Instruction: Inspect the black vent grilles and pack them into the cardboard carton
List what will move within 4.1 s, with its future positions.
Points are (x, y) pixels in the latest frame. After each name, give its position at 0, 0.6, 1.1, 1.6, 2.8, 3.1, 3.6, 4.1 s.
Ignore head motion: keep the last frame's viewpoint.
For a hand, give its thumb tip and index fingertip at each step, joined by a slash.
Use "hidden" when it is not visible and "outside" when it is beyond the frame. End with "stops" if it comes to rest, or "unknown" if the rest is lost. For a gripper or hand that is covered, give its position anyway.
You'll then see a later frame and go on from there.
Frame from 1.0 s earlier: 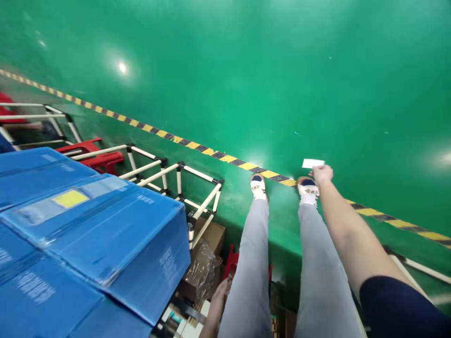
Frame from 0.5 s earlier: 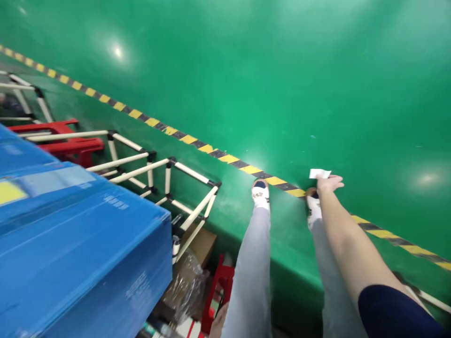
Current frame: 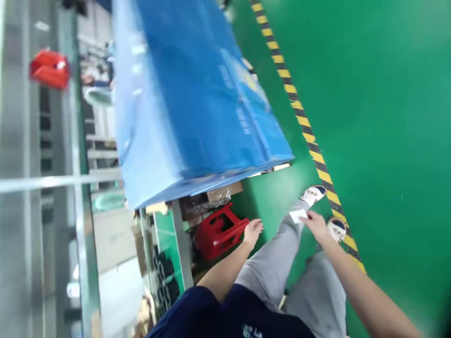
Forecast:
white paper slip: (298, 216) (207, 212) hidden hidden hidden hidden hidden hidden
round black vent grille: hidden (167, 279) (167, 279) (167, 279) (167, 279) (169, 294) (158, 288) (154, 284)
left hand: (266, 224)/(264, 222) (203, 207)/(208, 207) (191, 223)/(197, 221) (154, 328)/(151, 320) outside/(172, 331) outside/(152, 323) (122, 336)/(133, 306) (117, 324)/(125, 302)

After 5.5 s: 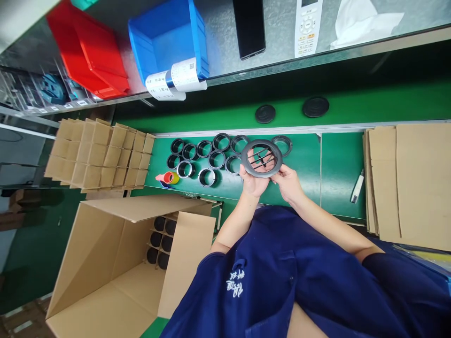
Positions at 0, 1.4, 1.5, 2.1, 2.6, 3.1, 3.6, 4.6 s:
round black vent grille: (261, 158) outside stops
round black vent grille: (316, 107) (316, 107) (316, 107) (269, 144) (281, 162) (289, 172) (278, 182) (278, 143)
round black vent grille: (265, 114) (265, 114) (265, 114) (265, 114) (265, 114) (265, 114) (265, 114) (244, 113)
left hand: (237, 158)/(256, 146) (260, 175)/(263, 174) (256, 172)/(260, 172) (250, 137)/(265, 132) (266, 153)/(281, 149) (271, 161)/(293, 159) (268, 170)/(280, 171) (231, 165)/(237, 163)

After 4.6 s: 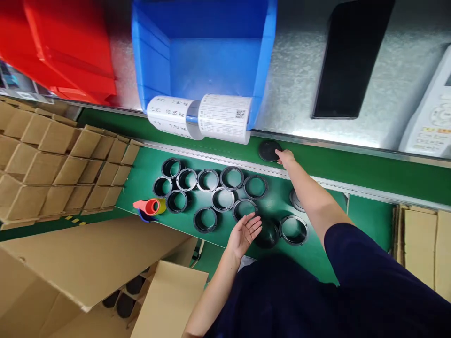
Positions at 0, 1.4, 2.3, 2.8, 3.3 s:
round black vent grille: (297, 198) (297, 198) (297, 198) (256, 241) (190, 311)
round black vent grille: (269, 150) (306, 277) (295, 228) (219, 279) outside
black plastic collar ring: (297, 203) (297, 203) (297, 203) (257, 244) (193, 312)
black plastic collar ring: (293, 229) (293, 229) (296, 236) (218, 290) outside
left hand: (246, 217)/(253, 215) (291, 260)/(317, 262) (281, 255)/(277, 247) unknown
right hand: (273, 146)/(274, 149) (311, 314)/(304, 271) (287, 228)/(288, 211) unknown

